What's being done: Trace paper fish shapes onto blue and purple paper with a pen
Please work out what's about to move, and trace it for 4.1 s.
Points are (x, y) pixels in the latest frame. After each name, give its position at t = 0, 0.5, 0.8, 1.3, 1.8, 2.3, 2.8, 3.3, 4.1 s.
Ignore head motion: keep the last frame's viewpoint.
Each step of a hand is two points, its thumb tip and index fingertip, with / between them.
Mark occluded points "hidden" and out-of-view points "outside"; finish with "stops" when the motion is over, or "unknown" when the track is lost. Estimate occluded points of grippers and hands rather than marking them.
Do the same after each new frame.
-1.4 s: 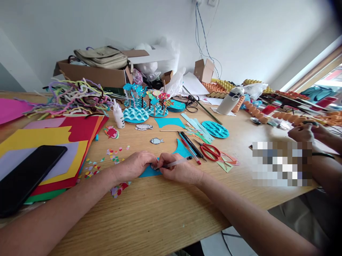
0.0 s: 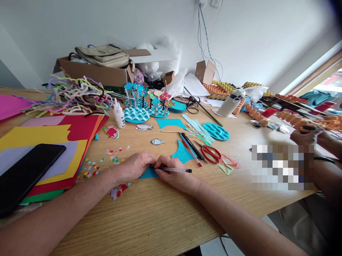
clear pen with black ends: (174, 169) (175, 169) (176, 168) (178, 166) (179, 166) (177, 165) (188, 163) (176, 175) (176, 178)
small angular blue paper piece: (149, 173) (149, 173) (150, 173) (151, 172) (151, 172) (152, 172) (157, 171) (157, 170) (161, 170)
left hand: (153, 165)/(159, 171) (152, 164)/(158, 171) (151, 164)/(159, 171) (153, 165)/(159, 172) (154, 165)/(159, 171) (153, 165)/(159, 171) (153, 166)/(159, 171) (150, 171)/(157, 164) (156, 170)/(161, 167)
right hand: (158, 170)/(156, 170) (158, 171)/(157, 171) (160, 172)/(159, 172) (163, 171)/(162, 173) (166, 172)/(163, 173) (166, 171)/(164, 172) (171, 160)/(168, 161) (168, 170)/(162, 164) (171, 173)/(163, 165)

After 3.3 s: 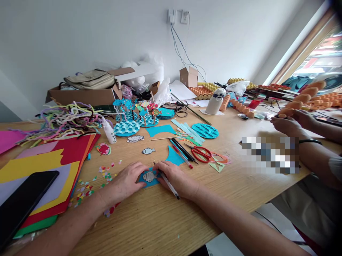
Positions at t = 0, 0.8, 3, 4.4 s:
clear pen with black ends: (167, 181) (167, 185) (191, 182) (163, 175)
small angular blue paper piece: (150, 179) (153, 179) (150, 171) (147, 172)
small paper fish template: (149, 176) (151, 179) (148, 149) (148, 149)
left hand: (143, 182)/(150, 173) (148, 180)/(152, 176) (137, 185)/(144, 188) (135, 189)/(145, 183)
right hand: (160, 178)/(153, 173) (162, 180)/(153, 174) (179, 180)/(171, 179) (152, 173)/(149, 173)

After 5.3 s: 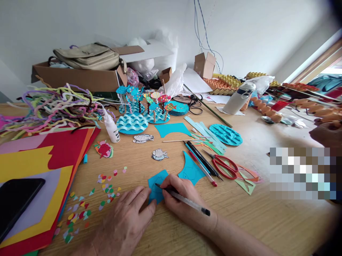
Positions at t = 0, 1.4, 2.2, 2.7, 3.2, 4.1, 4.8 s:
clear pen with black ends: (182, 198) (188, 199) (184, 198) (189, 201) (187, 198) (189, 202) (187, 202)
right hand: (166, 191)/(163, 191) (170, 192)/(167, 193) (168, 192)/(163, 192) (172, 197)/(168, 197) (170, 192)/(166, 192) (171, 196)/(168, 196) (169, 196)/(166, 196)

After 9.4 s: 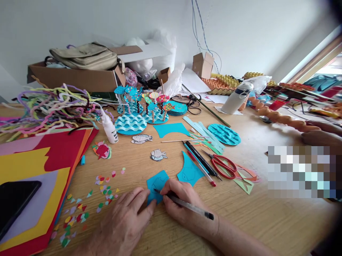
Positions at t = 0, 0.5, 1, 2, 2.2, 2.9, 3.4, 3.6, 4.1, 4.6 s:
clear pen with black ends: (184, 203) (184, 203) (184, 203) (184, 202) (186, 201) (184, 201) (184, 202) (184, 202) (184, 202) (199, 218)
right hand: (169, 198)/(164, 198) (168, 197)/(163, 197) (168, 197)/(164, 197) (168, 198)/(163, 198) (170, 196)/(166, 196) (168, 197)/(164, 197) (168, 198)/(163, 197) (169, 198)/(164, 198) (168, 197)/(163, 196) (176, 197)/(170, 197)

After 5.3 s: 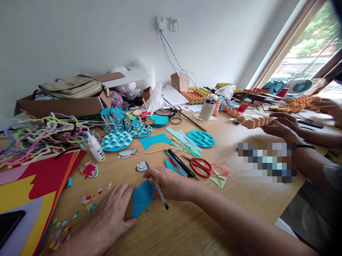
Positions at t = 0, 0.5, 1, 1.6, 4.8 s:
clear pen with black ends: (157, 186) (155, 186) (161, 200) (124, 227) (145, 205)
small angular blue paper piece: (143, 198) (143, 196) (129, 197) (151, 187) hidden
left hand: (128, 213)/(135, 192) (131, 210)/(136, 190) (126, 194)/(122, 193) (150, 180)/(147, 174) unknown
right hand: (155, 197)/(145, 178) (154, 195)/(143, 178) (153, 194)/(148, 190) (132, 243)/(140, 238) (142, 217)/(136, 209)

